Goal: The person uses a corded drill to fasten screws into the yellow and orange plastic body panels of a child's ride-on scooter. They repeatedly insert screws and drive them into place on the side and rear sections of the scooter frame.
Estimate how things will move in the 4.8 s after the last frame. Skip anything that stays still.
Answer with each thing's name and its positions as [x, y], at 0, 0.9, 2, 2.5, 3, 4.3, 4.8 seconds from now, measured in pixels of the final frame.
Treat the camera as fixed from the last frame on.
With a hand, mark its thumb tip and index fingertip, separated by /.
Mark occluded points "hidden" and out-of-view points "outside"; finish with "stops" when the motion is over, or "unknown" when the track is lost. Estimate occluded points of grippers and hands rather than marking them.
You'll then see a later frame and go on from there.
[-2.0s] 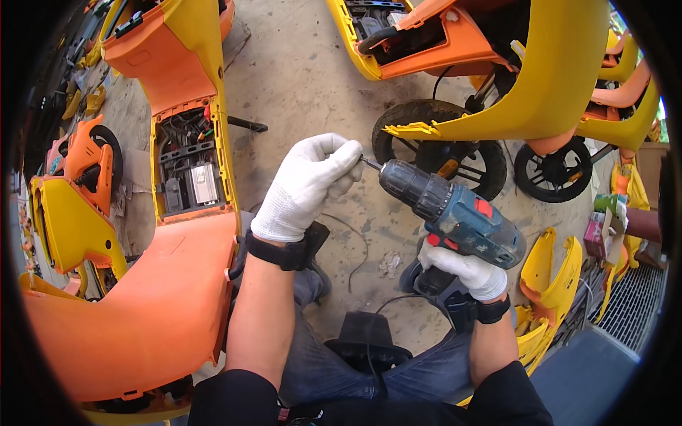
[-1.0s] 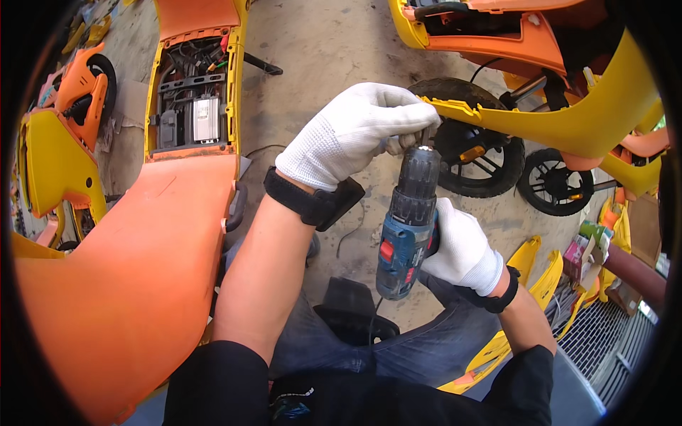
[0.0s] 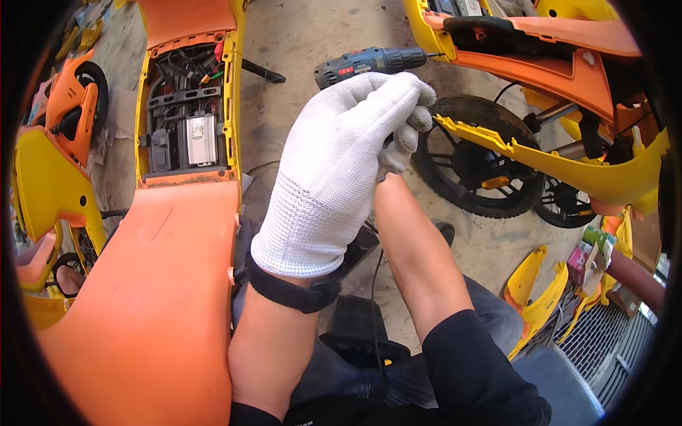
blue power drill: [362, 64] [374, 51] [376, 58] [351, 161] [476, 238] [540, 261] [534, 268]
black plastic stool: [362, 332] [362, 332] [362, 332] [362, 332] [362, 332] [364, 352] [364, 345]
handful of black screws: hidden hidden [351, 117] [373, 136] [444, 184] hidden hidden
left hand: [403, 83]/[427, 95] [381, 75]/[404, 94] [351, 69]/[375, 78] [382, 88]/[395, 73] [470, 143]/[474, 138] [400, 363]/[377, 350] [387, 373]/[379, 369]
right hand: [392, 78]/[363, 82] [358, 62]/[374, 71] [361, 77]/[380, 75] [336, 186]/[339, 178] [458, 275]/[444, 264] [535, 271]/[527, 254] [529, 274]/[522, 263]

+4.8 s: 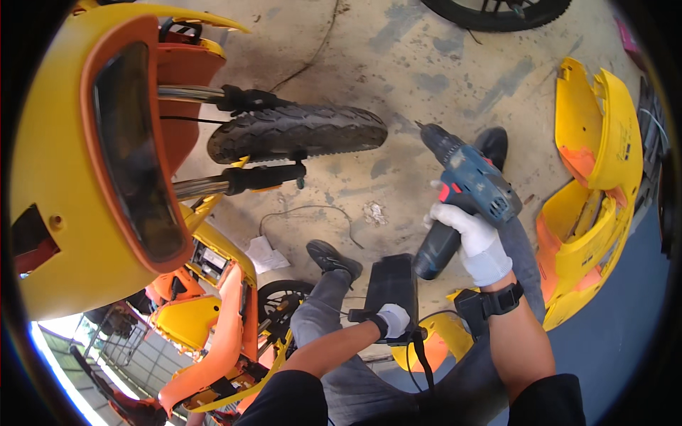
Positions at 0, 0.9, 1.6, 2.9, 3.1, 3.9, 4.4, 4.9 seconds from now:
blue power drill: [469, 179] outside outside outside outside [464, 50] [449, 59] [446, 73]
black plastic stool: [390, 304] [434, 251] [436, 234] stops
left hand: [402, 329]/[398, 326] [460, 290]/[442, 278] [409, 184]/[400, 180] [257, 96]/[278, 88] [246, 89]/[265, 76] [261, 66]/[277, 58] [259, 62]/[282, 64] [264, 62]/[287, 70]
right hand: [440, 209]/[437, 187] [396, 8]/[381, 4] [395, 12]/outside [311, 24]/[310, 28] [313, 43]/[319, 46] [456, 132]/[433, 105] [444, 131]/[423, 103] [448, 141]/[424, 97]

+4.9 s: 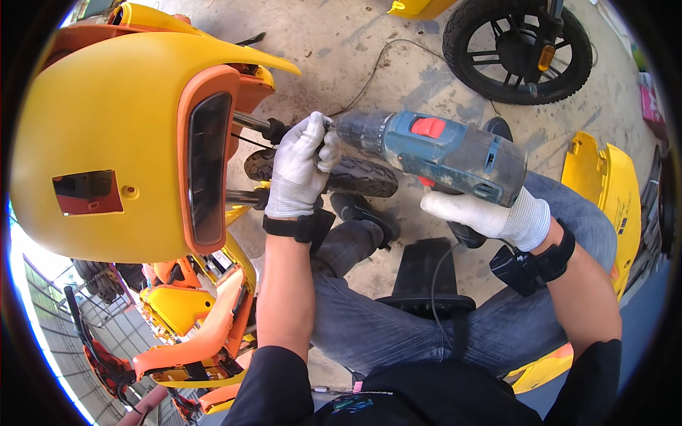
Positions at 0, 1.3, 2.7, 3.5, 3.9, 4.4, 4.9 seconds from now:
blue power drill: [442, 154] [425, 169] [355, 117] [313, 98] [310, 97] [309, 93] [310, 89]
small black screw: [325, 120] [322, 120] [282, 79] [263, 73] hidden hidden hidden
left hand: [312, 115]/[328, 125] [307, 113]/[326, 123] [291, 124]/[306, 122] [303, 127]/[322, 124] [301, 124]/[320, 122] stops
right hand: [431, 207]/[423, 170] [427, 201]/[420, 164] [380, 98]/[357, 87] [325, 79]/[322, 77] [322, 80]/[316, 75] stops

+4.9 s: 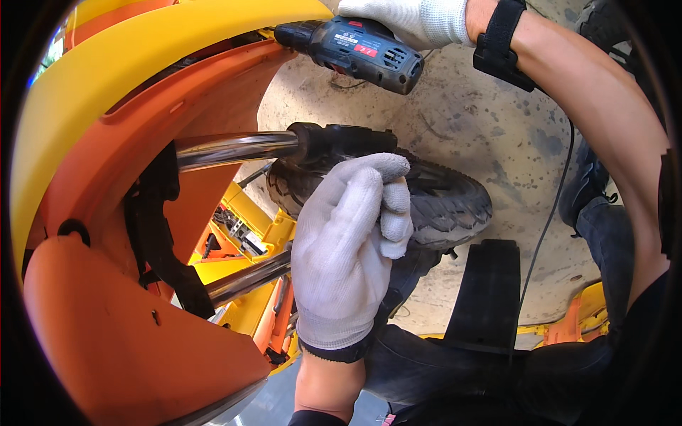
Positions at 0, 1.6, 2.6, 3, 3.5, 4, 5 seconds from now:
blue power drill: [360, 51] [518, 59] [638, 162] [633, 152] [596, 120] [575, 113] [528, 8]
yellow scooter front fairing with headlight: [69, 133] [69, 133] [69, 133] [69, 133] [69, 133] [69, 133] [64, 263]
small black screw: hidden hidden [389, 170] [408, 186] [423, 171] [434, 171] [396, 10]
left hand: [351, 175]/[394, 157] [311, 167]/[348, 142] [358, 172]/[390, 162] [383, 175]/[406, 183] [404, 163]/[420, 175] [419, 163]/[425, 177] [307, 12]/[288, 17]
right hand: [383, 28]/[368, 19] [532, 141]/[507, 77] [604, 278]/[597, 232] [609, 260]/[600, 199] [589, 188]/[583, 177] [574, 191]/[575, 166] [532, 46]/[532, 58]

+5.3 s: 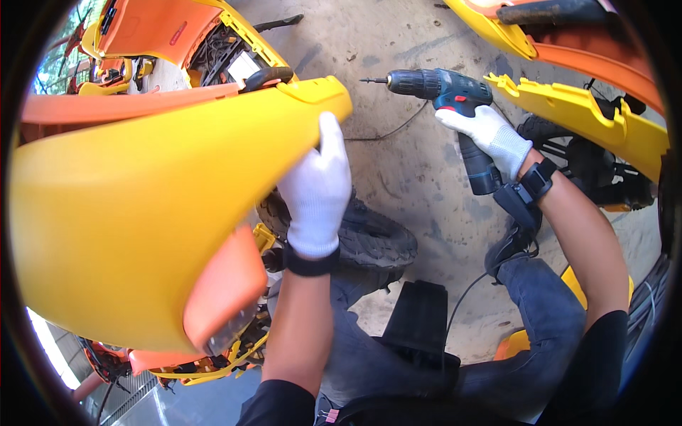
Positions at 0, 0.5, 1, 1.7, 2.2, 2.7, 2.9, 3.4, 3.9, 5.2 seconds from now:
blue power drill: [450, 93] [395, 76] [369, 71] [359, 64] [355, 61] [355, 62] [349, 59] [353, 62] [361, 77] [362, 72]
yellow scooter front fairing with headlight: [144, 213] [216, 291] [223, 281] [233, 277] [235, 274] [235, 271] [224, 275] [223, 273] [263, 267] [238, 275]
small black screw: [365, 80] [320, 97] [298, 100] [296, 104] [295, 104] [296, 105] [291, 104] [294, 104] hidden hidden
left hand: [325, 115]/[309, 99] [333, 213]/[329, 201] [315, 216]/[311, 201] [320, 210]/[320, 196] [322, 207]/[322, 198] [320, 205]/[318, 194] [308, 204]/[304, 191] [294, 212]/[291, 200] [314, 199]/[310, 201] [311, 199]/[306, 194]
right hand: [440, 116]/[446, 126] [393, 101]/[400, 99] [365, 98]/[380, 92] [356, 94]/[382, 92] [361, 90]/[379, 86] [365, 87]/[382, 83] [361, 86]/[377, 81] [358, 91]/[377, 85] [369, 99]/[379, 97] [368, 96]/[378, 92]

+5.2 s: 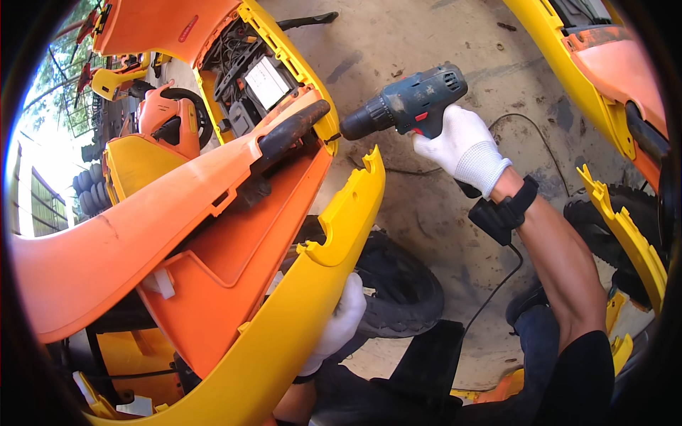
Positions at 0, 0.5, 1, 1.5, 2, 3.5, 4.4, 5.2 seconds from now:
blue power drill: [413, 103] [412, 99] [460, 127] [478, 206] [569, 384] [534, 407] [568, 424] [601, 315]
yellow scooter front fairing with headlight: [261, 357] [232, 343] [204, 342] [146, 308] stops
small black screw: hidden hidden hidden hidden hidden [469, 354] [579, 361] [628, 230]
left hand: [345, 275]/[339, 271] [345, 265]/[345, 259] [349, 283]/[365, 263] [385, 309]/[405, 289] [414, 334]/[430, 317] [457, 348]/[466, 346] [514, 294]/[531, 288] [579, 327]/[586, 301]
right hand: [420, 138]/[430, 130] [406, 143]/[420, 124] [446, 152]/[453, 156] [477, 249]/[497, 221] [514, 412]/[547, 378] [488, 415]/[504, 403] outside/[541, 409] [590, 314]/[590, 295]

